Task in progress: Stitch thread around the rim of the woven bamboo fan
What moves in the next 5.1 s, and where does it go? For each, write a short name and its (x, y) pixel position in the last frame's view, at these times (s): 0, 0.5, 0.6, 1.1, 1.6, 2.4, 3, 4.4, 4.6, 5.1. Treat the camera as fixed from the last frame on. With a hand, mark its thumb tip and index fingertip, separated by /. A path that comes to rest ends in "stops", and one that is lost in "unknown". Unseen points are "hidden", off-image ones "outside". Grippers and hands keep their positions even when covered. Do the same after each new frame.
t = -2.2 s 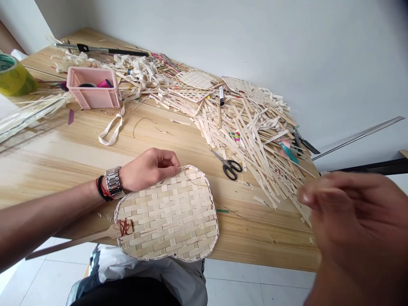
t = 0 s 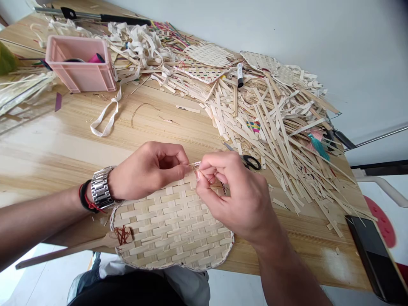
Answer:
woven bamboo fan: (171, 221) (171, 220) (172, 221) (172, 220) (172, 220) (175, 223) (173, 227) (175, 231) stops
needle with thin brown thread: (194, 167) (194, 166) (195, 167) (196, 168) (197, 169) (200, 168) (199, 169) (263, 145) (282, 143) (280, 143)
left hand: (193, 169)/(185, 179) (192, 169)/(186, 179) (192, 170)/(185, 180) (192, 169)/(188, 179) (194, 170)/(189, 180) (195, 174)/(193, 182) (194, 178)/(190, 188) stops
right hand: (205, 175)/(200, 171) (205, 172)/(197, 168) (204, 173)/(196, 168) (205, 179)/(199, 177) (204, 179)/(202, 171) (211, 152)/(209, 173) (197, 161)/(195, 171) (289, 125)/(286, 135) (308, 132)/(309, 135) (304, 123)/(301, 131)

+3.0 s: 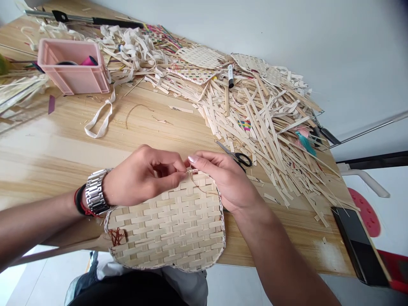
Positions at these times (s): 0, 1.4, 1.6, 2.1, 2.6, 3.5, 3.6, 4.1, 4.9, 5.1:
woven bamboo fan: (167, 223) (168, 226) (168, 226) (166, 227) (171, 224) (171, 222) (171, 222) (170, 225) (165, 230) (165, 232)
needle with thin brown thread: (191, 167) (253, 143) (270, 140) (268, 140) (215, 154) (212, 159) (210, 160) (222, 142) outside (376, 164)
right hand: (189, 159)/(187, 169) (276, 124)/(273, 133) (293, 130)/(293, 133) (288, 122)/(286, 129) (212, 161)/(211, 168) (210, 163)/(216, 176) (209, 162)/(217, 178) (222, 142)/(226, 157) (388, 157)/outside (359, 161)/(379, 174)

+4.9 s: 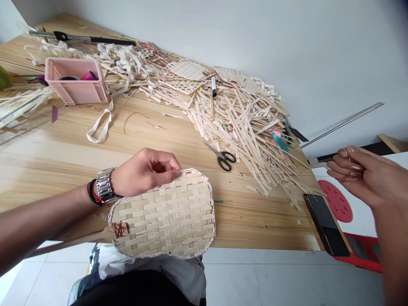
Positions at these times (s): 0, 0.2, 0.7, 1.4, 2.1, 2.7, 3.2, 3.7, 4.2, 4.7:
woven bamboo fan: (164, 216) (165, 217) (166, 217) (169, 208) stops
needle with thin brown thread: (347, 155) (326, 156) (271, 159) (187, 163) (184, 166) (182, 167) (183, 167) (182, 167) (185, 165) (183, 170)
left hand: (182, 175)/(177, 181) (181, 176)/(176, 183) (183, 175)/(179, 182) (182, 171)/(183, 175) (183, 171)/(181, 176) stops
right hand: (335, 150)/(355, 158) (315, 154)/(329, 163) unknown

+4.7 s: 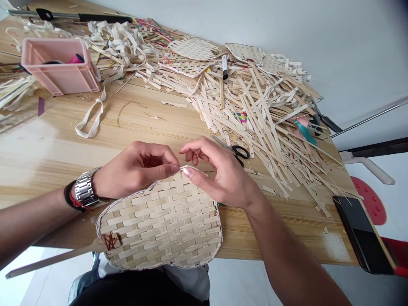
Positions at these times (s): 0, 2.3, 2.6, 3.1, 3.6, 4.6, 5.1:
needle with thin brown thread: (182, 169) (357, 176) (188, 149) (183, 165) (182, 167) (178, 169) (174, 169)
left hand: (179, 170)/(176, 179) (176, 163)/(171, 169) stops
right hand: (185, 172)/(182, 155) (351, 165)/(373, 156) (200, 152)/(197, 156) (193, 165)/(192, 172) (195, 167)/(191, 176) (190, 173)/(182, 184) (188, 175)/(179, 185)

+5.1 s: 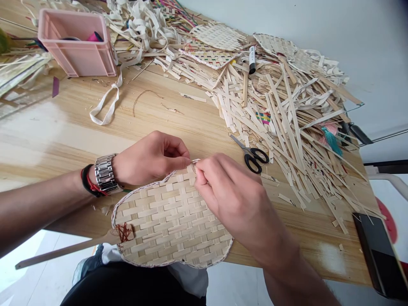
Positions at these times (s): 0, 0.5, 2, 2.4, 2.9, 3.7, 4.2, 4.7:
needle with thin brown thread: (194, 167) (191, 164) (201, 167) (210, 152) (245, 141) (305, 129) (334, 140) (286, 123)
left hand: (190, 164)/(190, 169) (189, 167)/(188, 169) (198, 169)/(195, 175) (200, 171)/(196, 177) (200, 166)/(193, 171) (200, 164)/(193, 169) (199, 163)/(192, 166) (198, 163)/(195, 163)
right hand: (209, 174)/(199, 184) (202, 169)/(195, 180) (197, 160)/(197, 172) (209, 145)/(215, 155) (250, 124)/(255, 130) (332, 125)/(326, 123) (371, 139)/(363, 138) (275, 119)/(275, 118)

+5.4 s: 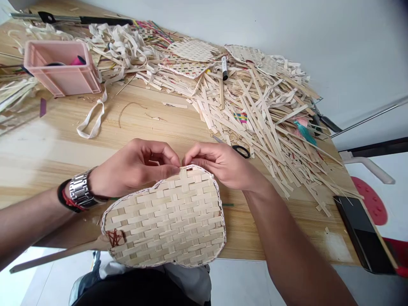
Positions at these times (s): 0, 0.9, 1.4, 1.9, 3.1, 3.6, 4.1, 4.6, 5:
woven bamboo fan: (166, 219) (165, 220) (165, 220) (166, 219) (175, 236) (178, 235) (188, 234) (176, 220) (172, 218)
needle with thin brown thread: (183, 162) (182, 163) (180, 162) (180, 161) (188, 171) (189, 166) (185, 172) (191, 159) (190, 160)
left hand: (180, 171)/(179, 175) (181, 170)/(180, 175) (178, 169)/(176, 176) (179, 168)/(177, 176) (179, 187)/(176, 192) (179, 184)/(175, 191) (182, 185)/(175, 188) (183, 174)/(183, 176) (185, 173)/(189, 181)
right hand: (188, 163)/(185, 168) (184, 164)/(183, 169) (181, 169)/(183, 170) (182, 166)/(183, 168) (188, 170)/(190, 172) (191, 166)/(192, 169) (187, 177)/(187, 177) (196, 159)/(195, 161) (192, 164)/(193, 165)

